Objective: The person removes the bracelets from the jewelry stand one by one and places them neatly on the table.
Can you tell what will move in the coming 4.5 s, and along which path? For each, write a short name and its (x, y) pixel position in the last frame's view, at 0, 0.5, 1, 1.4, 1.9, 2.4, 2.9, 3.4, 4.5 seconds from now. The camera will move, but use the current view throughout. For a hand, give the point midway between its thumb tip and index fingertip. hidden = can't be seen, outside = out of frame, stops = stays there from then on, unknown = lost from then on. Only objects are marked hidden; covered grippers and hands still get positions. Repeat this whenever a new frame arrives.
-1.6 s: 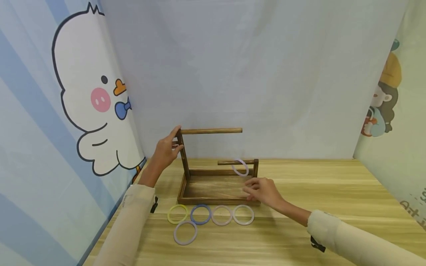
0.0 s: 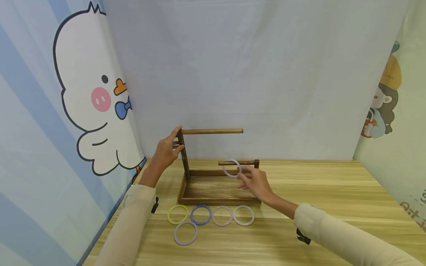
light purple bracelet: (232, 168) (226, 167) (223, 167) (222, 173) (221, 181) (218, 193) (214, 206) (211, 221) (209, 235)
right hand: (234, 170) (228, 169) (226, 168) (225, 173) (225, 179) (223, 189) (220, 202) (216, 212) (214, 219)

